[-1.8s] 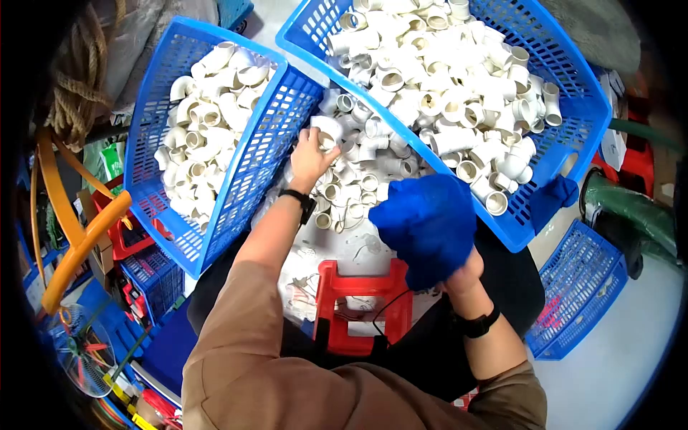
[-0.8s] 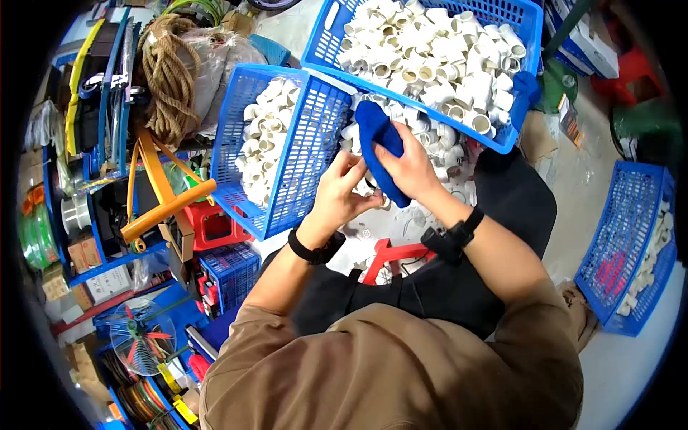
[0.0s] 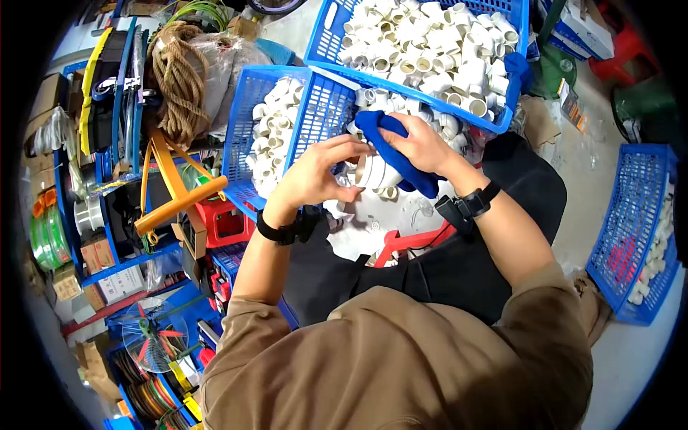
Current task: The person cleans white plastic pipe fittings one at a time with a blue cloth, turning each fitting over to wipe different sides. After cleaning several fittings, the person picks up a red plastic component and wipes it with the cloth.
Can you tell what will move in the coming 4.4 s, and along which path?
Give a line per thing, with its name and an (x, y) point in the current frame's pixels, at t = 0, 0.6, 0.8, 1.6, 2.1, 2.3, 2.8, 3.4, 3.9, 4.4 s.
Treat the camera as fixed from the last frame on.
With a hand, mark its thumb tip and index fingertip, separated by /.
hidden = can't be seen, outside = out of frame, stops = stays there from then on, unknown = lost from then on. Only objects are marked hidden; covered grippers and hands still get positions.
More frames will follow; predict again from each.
blue cloth: (389, 148) (389, 125) (395, 116) (376, 128) (383, 117) (392, 119) (405, 145) (380, 126) (377, 123) (361, 169)
white U-shaped pipe fitting: (373, 170) (360, 136) (359, 139) (364, 156) (355, 127) (366, 132) (377, 132) (365, 166) (352, 144) (301, 151)
left hand: (353, 184)/(370, 151) (358, 175)/(360, 138) (355, 171)/(374, 149) (377, 171)/(363, 152) (359, 140)/(373, 143) (361, 151)/(384, 145) (363, 152)/(376, 141) (366, 176)/(377, 132) (326, 126)/(354, 132) (279, 156)/(295, 145)
right hand: (377, 131)/(376, 127) (390, 120)/(377, 91) (386, 132)/(392, 80) (370, 129)/(371, 110) (379, 123)/(387, 80) (387, 109)/(390, 91) (419, 95)/(400, 90) (378, 131)/(377, 114) (380, 114)/(376, 107) (352, 130)/(337, 147)

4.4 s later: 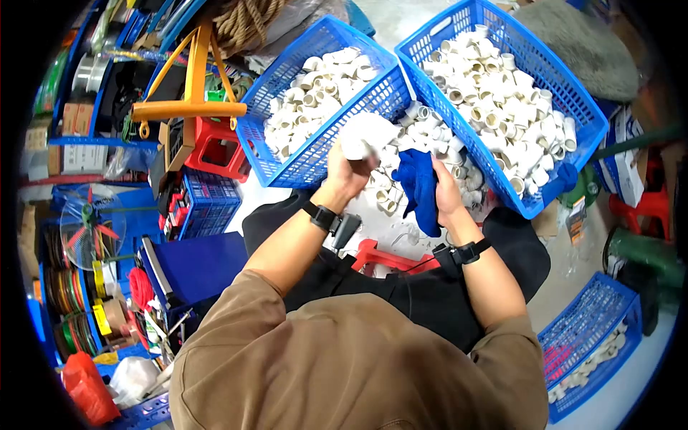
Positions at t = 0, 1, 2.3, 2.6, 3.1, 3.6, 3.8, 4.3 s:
blue cloth: (419, 188) (470, 144) (452, 157) (444, 149) (432, 179) (459, 186) (479, 188) (505, 165)
white curved pipe fitting: hidden hidden (358, 171) (367, 155) (408, 162) (440, 180) (469, 167) (484, 149)
left hand: (341, 125)/(364, 125) (368, 155)/(364, 153) (363, 174)/(355, 163) (371, 162)/(364, 154) (418, 172)/(405, 155) (435, 157)/(420, 165) (455, 169)/(465, 163) (473, 171)/(458, 165)
right hand: (434, 150)/(408, 154) (501, 135)/(480, 111) (474, 148)/(457, 140) (464, 144)/(448, 135) (430, 179)/(436, 160) (489, 168)/(460, 158) (503, 182)/(478, 153) (498, 162)/(506, 148)

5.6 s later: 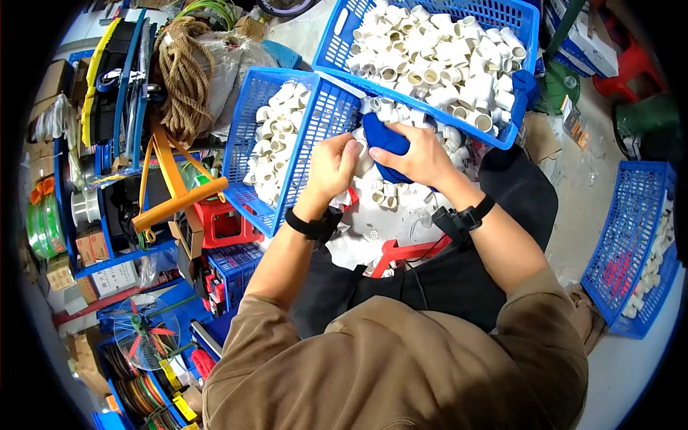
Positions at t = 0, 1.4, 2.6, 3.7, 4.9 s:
blue cloth: (385, 142) (392, 149) (368, 134) (358, 132) (403, 139)
white curved pipe fitting: (362, 156) (363, 127) hidden hidden hidden
red square plastic box: (350, 198) hidden (353, 195) (349, 132) (374, 143)
left hand: (356, 139)/(352, 153) (341, 133)/(363, 146) (363, 197)/(354, 200) (349, 146)/(358, 142) (356, 145)/(370, 142)
right hand: (373, 152)/(383, 131) (397, 108)/(388, 117) (373, 114)/(366, 123) (354, 142)/(354, 120) (387, 158)/(408, 113)

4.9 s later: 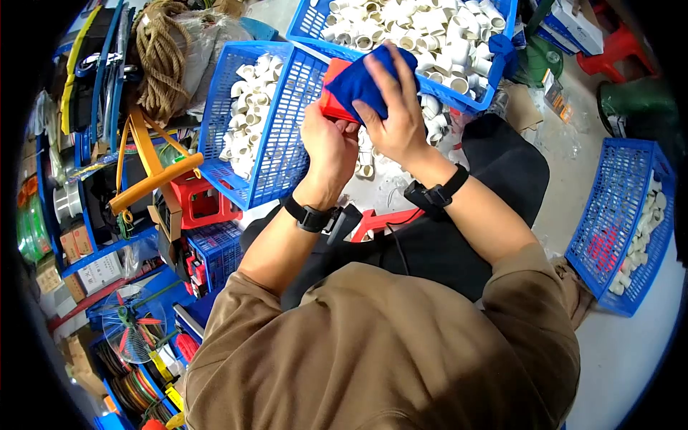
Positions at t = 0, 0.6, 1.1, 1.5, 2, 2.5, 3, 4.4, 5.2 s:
blue cloth: (368, 83) (378, 86) (385, 75) (386, 84) (389, 91) (361, 130) (350, 140) (429, 55) (380, 67)
red square plastic box: (340, 91) (352, 100) (363, 99) (364, 114) (364, 80) (433, 70) (674, 240) hidden hidden
left hand: (323, 97)/(336, 93) (321, 75)/(350, 66) (375, 112)/(349, 80) (351, 133)/(361, 82) (325, 88)/(348, 71) (322, 102)/(333, 90) (313, 116)/(316, 102) (360, 127)/(350, 122) (368, 133)/(363, 115)
right hand: (352, 103)/(372, 57) (391, 73)/(374, 58) (386, 64)/(390, 65) (387, 61)/(369, 63) (391, 71)/(391, 50) (446, 37)/(431, 44) (666, 160)/(652, 151) (449, 52)/(431, 46) (403, 56)/(382, 52)

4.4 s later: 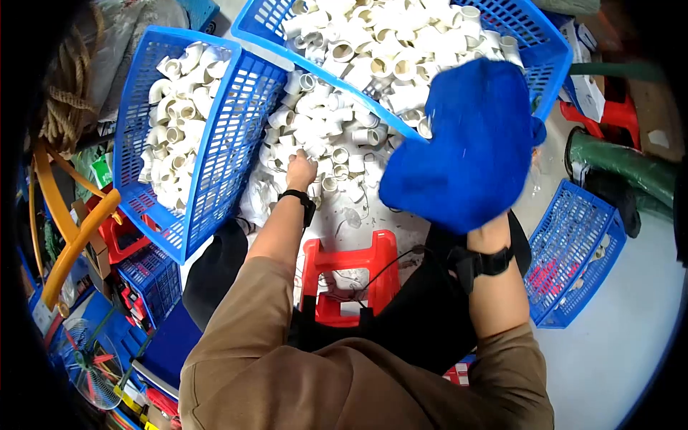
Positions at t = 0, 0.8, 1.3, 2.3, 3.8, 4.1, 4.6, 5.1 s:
blue cloth: (468, 145) (396, 148) (371, 157) (377, 293) (393, 287) (403, 270) (335, 255) (331, 200)
short white pipe fitting: hidden (313, 147) (310, 148) (336, 274) (352, 279) (341, 67) hidden hidden
left hand: (315, 160)/(302, 150) (323, 166)/(318, 142) (296, 145)/(306, 136) (301, 279)/(329, 222) (317, 263)/(334, 231) (305, 39)/(353, 59) (317, 118)/(312, 123) (339, 114)/(331, 96)
right hand: (499, 158)/(474, 130) (438, 143)/(406, 124) (374, 160)/(367, 132) (379, 323)/(342, 233) (401, 225)/(346, 258) (431, 227)/(360, 250) (372, 194)/(335, 211) (370, 176)/(329, 170)

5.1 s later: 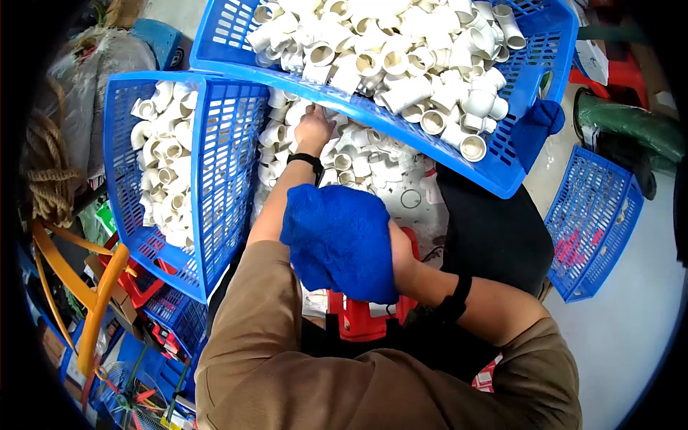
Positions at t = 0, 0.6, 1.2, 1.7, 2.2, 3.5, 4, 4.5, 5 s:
blue cloth: (340, 241) (373, 208) (411, 315) (421, 308) (390, 299) (408, 333) (384, 289) (487, 204) (378, 190)
white pipe elbow with collar: (319, 112) (309, 189) (374, 331) (399, 310) (369, 324) (369, 362) hidden hidden hidden
left hand: (332, 120)/(319, 102) (277, 184)/(297, 166) (374, 396)/(350, 297) (398, 341)/(357, 303) (400, 337)/(355, 303) (359, 404)/(322, 322) (124, 222)/(123, 200) (291, 163)/(277, 156) (285, 132)/(257, 143)
right hand: (379, 205)/(331, 208) (375, 179)/(359, 172) (363, 283)/(345, 309) (458, 285)/(399, 266) (396, 312)/(393, 280) (369, 320)/(345, 334) (440, 245)/(345, 260) (551, 177)/(472, 131) (394, 176)/(351, 173)

